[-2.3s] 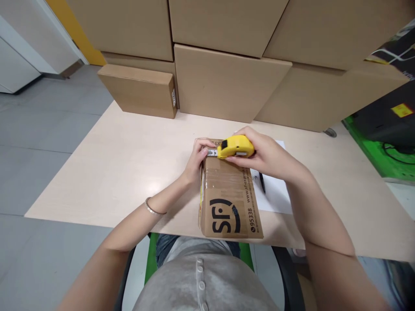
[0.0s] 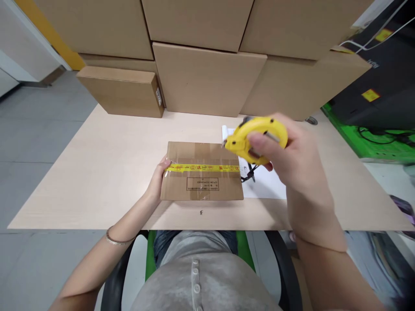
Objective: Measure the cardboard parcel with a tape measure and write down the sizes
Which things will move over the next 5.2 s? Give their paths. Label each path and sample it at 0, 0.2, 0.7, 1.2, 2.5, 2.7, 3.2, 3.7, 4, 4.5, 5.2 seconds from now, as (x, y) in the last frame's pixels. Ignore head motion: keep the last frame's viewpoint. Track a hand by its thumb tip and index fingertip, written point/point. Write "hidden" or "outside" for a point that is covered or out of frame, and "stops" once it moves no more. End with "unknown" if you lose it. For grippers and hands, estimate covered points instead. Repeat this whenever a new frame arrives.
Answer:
yellow tape measure with black strap: (258, 140) (250, 108) (214, 162) stops
black pen: (251, 170) (251, 170) (249, 165) (248, 161) (269, 170) (269, 170) (270, 170) stops
left hand: (173, 157)/(182, 154) (173, 158)/(179, 153) (172, 158)/(177, 151) (170, 158)/(174, 150) stops
right hand: (244, 132)/(251, 138) (240, 97)/(254, 97) (237, 140)/(243, 142) (247, 167)/(253, 177) (243, 175)/(253, 180) (242, 176)/(253, 180) (244, 178)/(254, 181) stops

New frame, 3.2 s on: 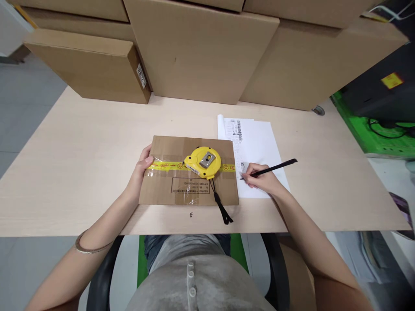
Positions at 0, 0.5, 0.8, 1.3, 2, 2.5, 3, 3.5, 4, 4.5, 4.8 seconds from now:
yellow tape measure with black strap: (204, 162) (204, 162) (204, 162) (204, 162) (204, 162) (204, 162) (204, 162) (161, 158) (174, 161) (254, 164) (256, 161)
black pen: (270, 169) (275, 169) (274, 170) (274, 170) (272, 171) (264, 158) (240, 160) stops
left hand: (154, 154)/(159, 148) (154, 155)/(159, 147) (154, 155)/(159, 147) (154, 155)/(159, 147) (153, 156)/(159, 147) (155, 156)/(159, 147) (156, 157)/(161, 137) (133, 142)/(167, 144) (150, 162)/(167, 150) (151, 162)/(166, 150) (150, 161)/(164, 148)
right hand: (239, 176)/(251, 179) (243, 173)/(254, 177) (243, 174)/(254, 177) (243, 175)/(254, 178) (243, 176)/(253, 180) (245, 165)/(256, 177) (245, 152)/(247, 153) (168, 170)/(158, 149) (171, 170)/(158, 157) (248, 173)/(243, 161) (245, 169)/(246, 151)

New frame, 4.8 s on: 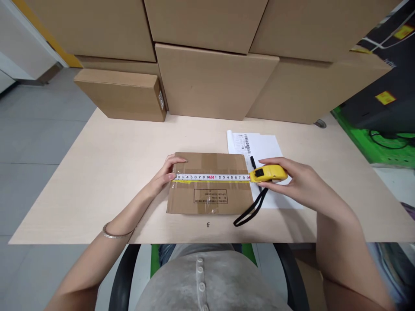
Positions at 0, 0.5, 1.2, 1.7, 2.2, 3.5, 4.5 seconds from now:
small SF Express cardboard parcel: (210, 183) (213, 183) (210, 184) (217, 178) (215, 181) (213, 180) (218, 190)
yellow tape measure with black strap: (269, 174) (202, 172) (273, 164) (297, 195) (182, 171) (220, 226) (243, 149)
left hand: (173, 174)/(183, 162) (168, 172)/(183, 160) (152, 156)/(185, 155) (173, 185)/(171, 151) (161, 161)/(180, 160) (190, 223)/(195, 202) (194, 152)/(199, 150)
right hand: (259, 181)/(258, 164) (196, 183)/(200, 173) (265, 157)/(266, 167) (279, 193)/(283, 185) (175, 180)/(163, 164) (217, 229)/(209, 210) (233, 162)/(231, 144)

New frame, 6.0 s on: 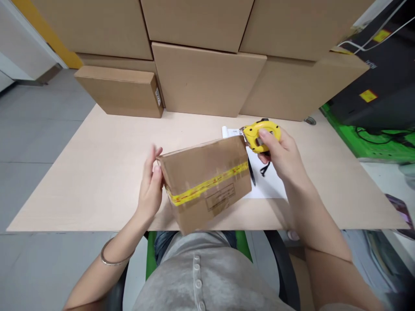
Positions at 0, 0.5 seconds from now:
yellow tape measure with black strap: (262, 136) (211, 175)
left hand: (157, 169)/(154, 149) (176, 153)/(185, 154)
right hand: (254, 129)/(256, 137) (205, 169)/(212, 163)

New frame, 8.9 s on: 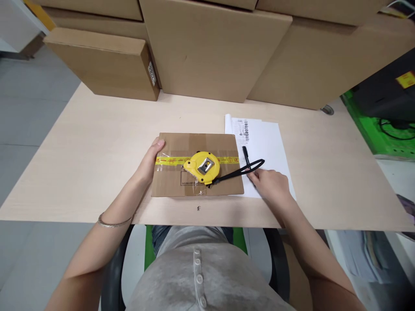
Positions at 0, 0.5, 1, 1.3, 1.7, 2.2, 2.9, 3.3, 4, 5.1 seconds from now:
small SF Express cardboard parcel: (197, 165) (191, 166) (198, 169) (196, 168) (198, 168) (199, 168) (200, 169) (195, 172) (205, 170) (203, 168)
yellow tape measure with black strap: (203, 167) (208, 166) (174, 158) (221, 161) (261, 164) (264, 166) (230, 136) (265, 149) (279, 155) (285, 164)
black pen: (248, 161) (246, 176) (246, 176) (246, 176) (246, 176) (246, 176) (246, 176) (246, 176) hidden hidden
left hand: (165, 137)/(172, 134) (151, 145)/(175, 149) (153, 149)/(173, 140) (159, 160)/(175, 150) (160, 162)/(174, 149) (160, 162)/(174, 150) (154, 147)/(166, 133) (139, 139)/(169, 140) (130, 163)/(159, 139) (153, 151)/(168, 144)
right hand: (245, 170)/(258, 183) (193, 178)/(202, 153) (157, 168)/(149, 155) (209, 172)/(208, 155) (253, 174)/(259, 158) (253, 174)/(254, 160) (212, 136)/(218, 132) (260, 141)/(256, 156) (258, 163)/(271, 132) (272, 175)/(268, 159)

